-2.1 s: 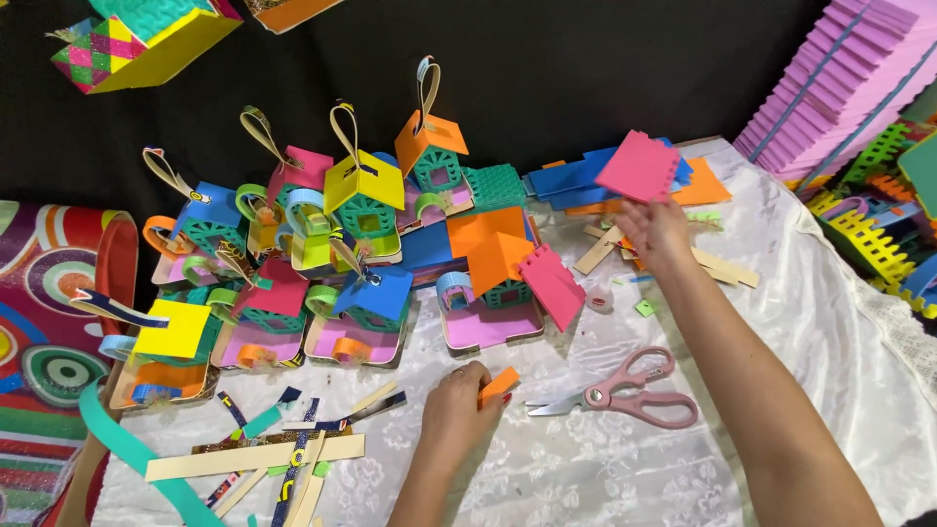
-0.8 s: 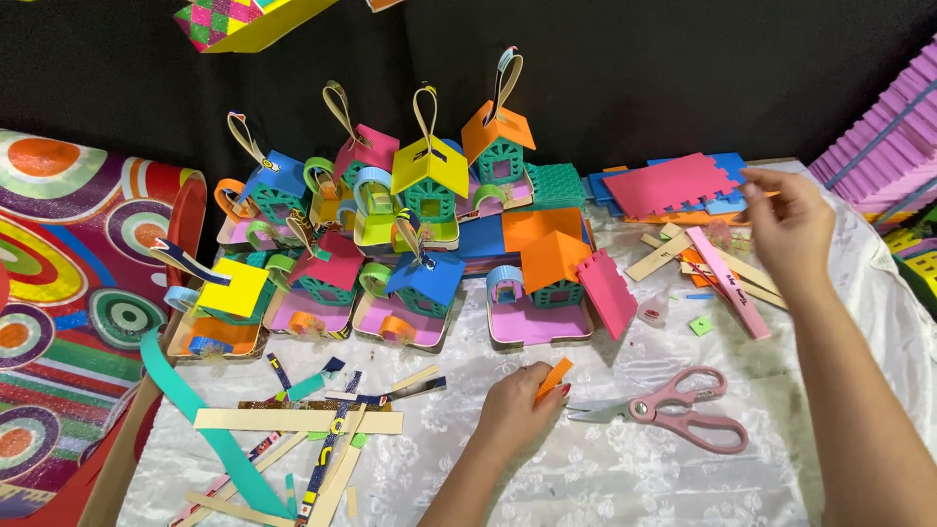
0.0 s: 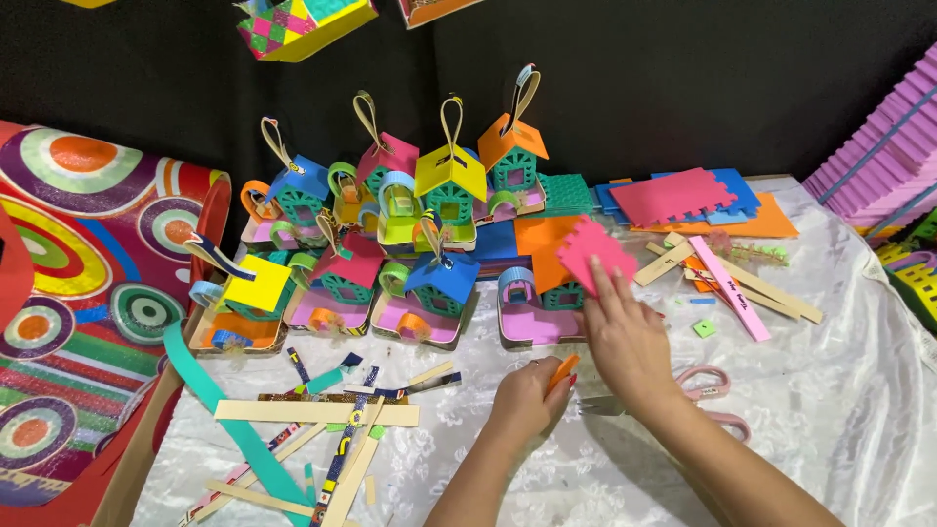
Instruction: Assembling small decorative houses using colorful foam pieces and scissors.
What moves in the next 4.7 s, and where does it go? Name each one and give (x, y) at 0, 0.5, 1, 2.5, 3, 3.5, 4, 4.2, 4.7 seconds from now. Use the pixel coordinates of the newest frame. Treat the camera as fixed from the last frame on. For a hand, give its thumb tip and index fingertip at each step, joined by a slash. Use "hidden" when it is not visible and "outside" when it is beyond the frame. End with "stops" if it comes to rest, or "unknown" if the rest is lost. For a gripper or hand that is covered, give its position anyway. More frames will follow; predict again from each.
square pink foam puzzle piece: (596, 256) (559, 276) (555, 283) (554, 289) (554, 293) (553, 291) (594, 264) (630, 254) (549, 318)
orange foam strip: (562, 373) (563, 379) (562, 382) (561, 380) (560, 382) (561, 382) (570, 374) (571, 374) (484, 344)
left hand: (564, 380)/(558, 380) (567, 384)/(564, 380) (570, 383)/(567, 379) (570, 389)/(567, 376) (572, 391)/(563, 382) (566, 399)/(568, 376) (573, 390)/(567, 378) (576, 383)/(568, 375) (473, 332)/(486, 312)
right hand: (583, 315)/(593, 308) (557, 335)/(567, 330) (555, 342)/(561, 334) (554, 343)/(558, 337) (551, 345)/(555, 340) (556, 345)/(559, 340) (584, 327)/(591, 294) (603, 320)/(624, 280) (569, 326)/(572, 303)

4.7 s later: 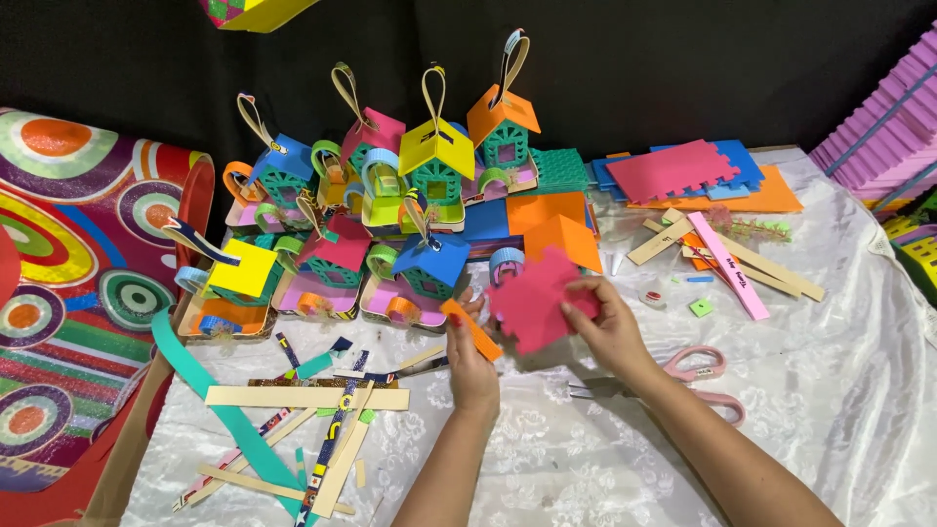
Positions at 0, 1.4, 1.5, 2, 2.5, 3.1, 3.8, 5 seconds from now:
square pink foam puzzle piece: (540, 302) (535, 334) (530, 331) (531, 295) (552, 314) (545, 284) (530, 278) (529, 271)
orange foam strip: (471, 329) (574, 320) (577, 318) (586, 293) (555, 301) (533, 316) (528, 315) (539, 308)
left hand: (460, 317)/(474, 296) (502, 313)/(502, 298) (477, 310)/(501, 298) (524, 318)/(517, 307) (554, 343)/(536, 313) (521, 320)/(522, 304) (508, 317)/(506, 303) (508, 326)/(495, 309)
right hand: (560, 310)/(564, 286) (568, 319)/(569, 305) (573, 312)/(573, 301) (587, 282)/(598, 276) (572, 305)/(575, 295) (554, 325)/(547, 316) (563, 309)/(560, 299) (575, 298)/(576, 281)

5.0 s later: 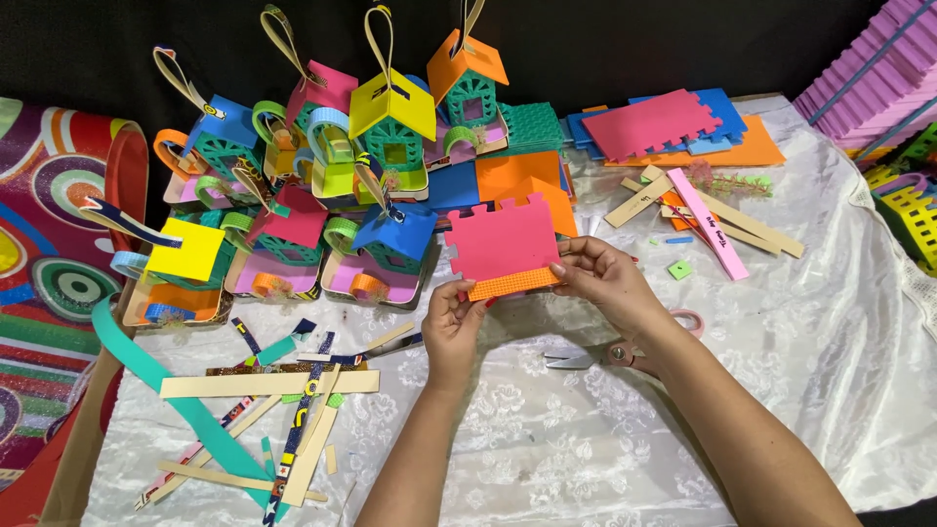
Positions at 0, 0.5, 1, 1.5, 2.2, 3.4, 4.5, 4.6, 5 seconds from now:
square pink foam puzzle piece: (502, 243) (501, 244) (487, 239) (484, 251) (499, 258) (493, 247) (466, 239) (457, 239) (479, 239)
orange foam strip: (514, 283) (517, 285) (481, 283) (464, 286) (478, 294) (469, 278) (444, 278) (438, 278) (452, 276)
pink-handled scissors: (634, 353) (634, 353) (634, 353) (634, 353) (634, 353) (634, 353) (628, 357) (632, 346) (571, 349)
left hand: (483, 302)/(468, 286) (490, 307)/(475, 294) (500, 305)/(484, 288) (480, 287)/(476, 276) (462, 289)/(472, 278) (485, 291)/(476, 277) (460, 294)/(450, 274) (454, 292)/(445, 274) (470, 287)/(457, 267)
right hand: (551, 271)/(553, 252) (553, 268)/(554, 247) (527, 282)/(536, 267) (510, 316)/(511, 292) (502, 310)/(502, 301) (553, 263)/(551, 250) (684, 376)/(674, 366) (647, 380)/(636, 361) (586, 400)/(583, 347)

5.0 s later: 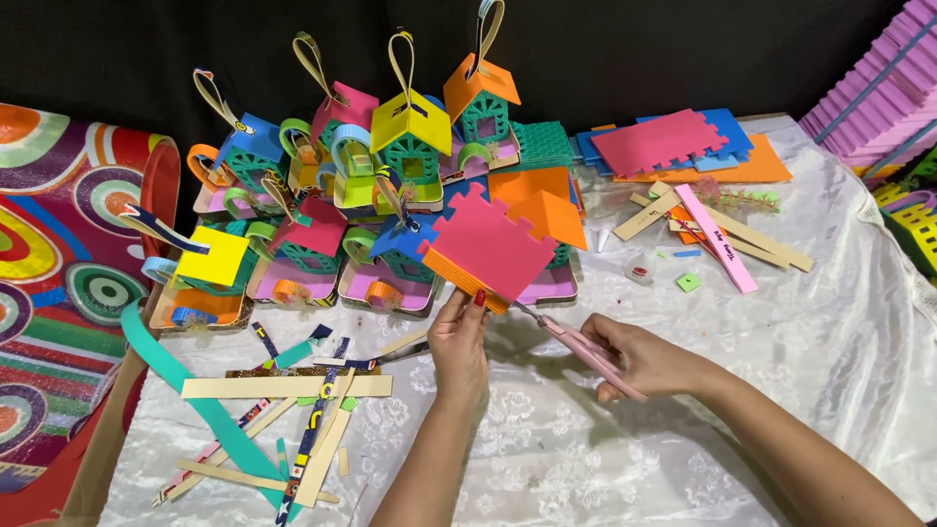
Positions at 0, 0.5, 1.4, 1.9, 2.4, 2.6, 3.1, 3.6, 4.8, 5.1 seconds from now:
square pink foam puzzle piece: (490, 246) (495, 246) (491, 246) (490, 245) (502, 247) (503, 247) (513, 254) (516, 253) (524, 256) (524, 258)
orange foam strip: (464, 281) (467, 282) (464, 279) (465, 279) (472, 282) (473, 282) (484, 289) (485, 286) (495, 291) (495, 292)
pink-handled scissors: (578, 347) (567, 352) (562, 349) (560, 351) (561, 351) (557, 348) (558, 346) stops
left hand: (482, 292)/(469, 273) (485, 297)/(470, 273) (482, 296)/(467, 275) (482, 294)/(466, 273) (489, 297)/(474, 275) (490, 299)/(476, 277) (501, 299)/(487, 276) (503, 299)/(490, 275) (510, 305)/(493, 280) (503, 306)/(480, 272)
right hand: (594, 404)/(592, 354) (579, 404)/(574, 360) (571, 397)/(577, 362) (567, 400)/(574, 364) (565, 389)/(579, 364) (560, 390)/(575, 363) (559, 387)/(573, 359) (555, 381)/(568, 356) (554, 372)/(566, 348) (557, 371)/(562, 350)

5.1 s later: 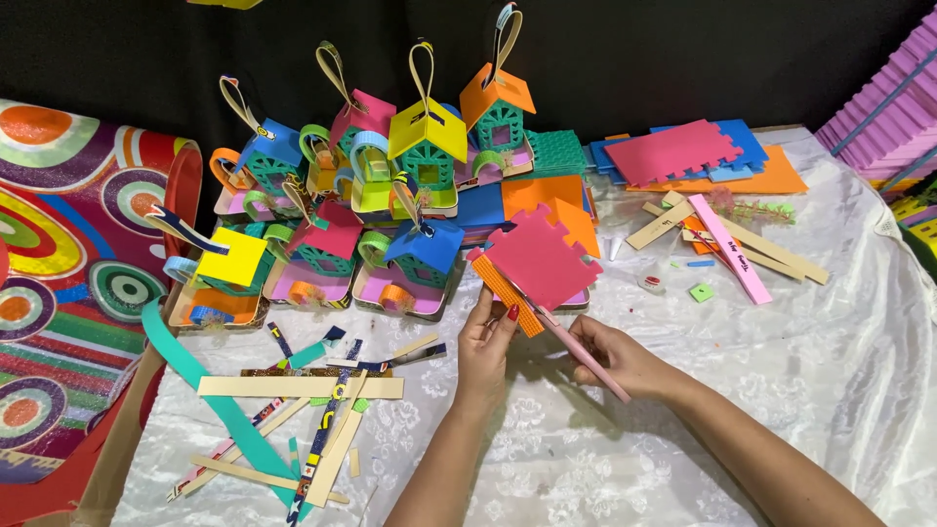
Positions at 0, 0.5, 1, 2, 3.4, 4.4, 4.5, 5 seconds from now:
square pink foam puzzle piece: (537, 262) (551, 271) (541, 281) (552, 287) (546, 292) (545, 303) (544, 302) (529, 280)
orange foam strip: (508, 296) (433, 331) (426, 356) stops
pink-handled scissors: (572, 344) (584, 346) (563, 360) (564, 369) (567, 381) stops
left hand: (516, 310)/(492, 275) (477, 309)/(487, 283) (500, 308)/(496, 301) (509, 313)/(505, 307) (502, 310)/(507, 329) (490, 308)/(493, 332) (493, 309)/(494, 334) (501, 311)/(504, 335)
right hand: (569, 375)/(574, 355) (590, 377)/(583, 362) (567, 396)/(563, 376) (559, 399)/(560, 383) (560, 406)/(565, 390) (555, 415)/(571, 388) (552, 415)/(571, 388) (547, 408)/(570, 391)

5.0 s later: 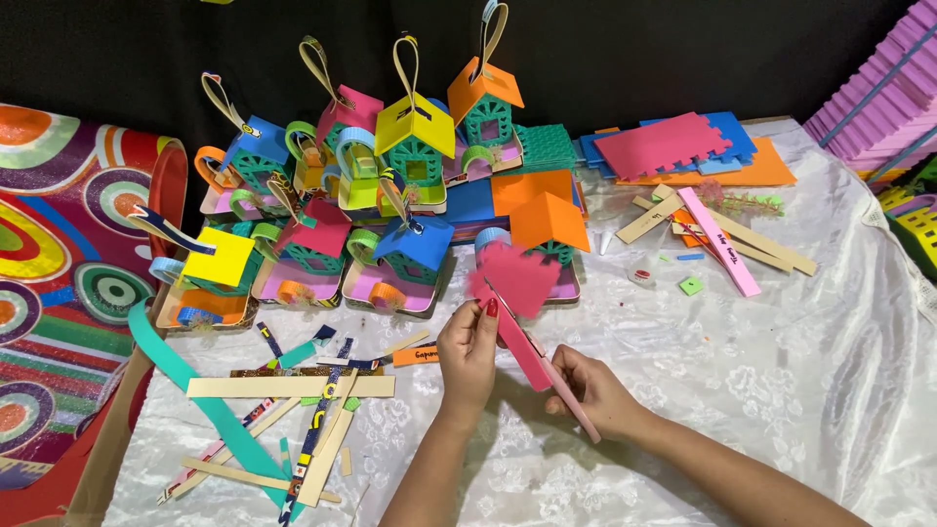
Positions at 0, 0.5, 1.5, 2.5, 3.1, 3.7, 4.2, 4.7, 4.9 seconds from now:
square pink foam puzzle piece: (520, 277) (470, 352) (564, 236) (659, 134) stops
orange foam strip: (417, 356) (417, 356) (417, 356) (417, 356) (417, 356) (685, 204) (683, 245) stops
pink-handled scissors: (556, 381) (597, 329) (616, 332) (616, 332) (616, 332) (616, 332) (610, 334) (622, 342) (597, 337)
narrow pink foam strip: (515, 341) (391, 310) (406, 327) (462, 323) (440, 330) (488, 333) (510, 333) (522, 318) (518, 319)
left hand: (491, 308)/(495, 332) (363, 316)/(342, 304) (400, 324)/(403, 314) (468, 321)/(467, 306) (433, 332)/(445, 312) (484, 336)/(499, 322) (510, 319)/(520, 312) (519, 323)/(526, 323) (519, 323)/(527, 325)
right hand: (539, 405)/(562, 387) (629, 359)/(624, 332) (622, 275)/(623, 243) (653, 185)/(637, 167) (479, 343)/(469, 326) (678, 244)/(675, 229) (643, 358)/(645, 333) (614, 384)/(629, 341) (600, 386)/(616, 342)

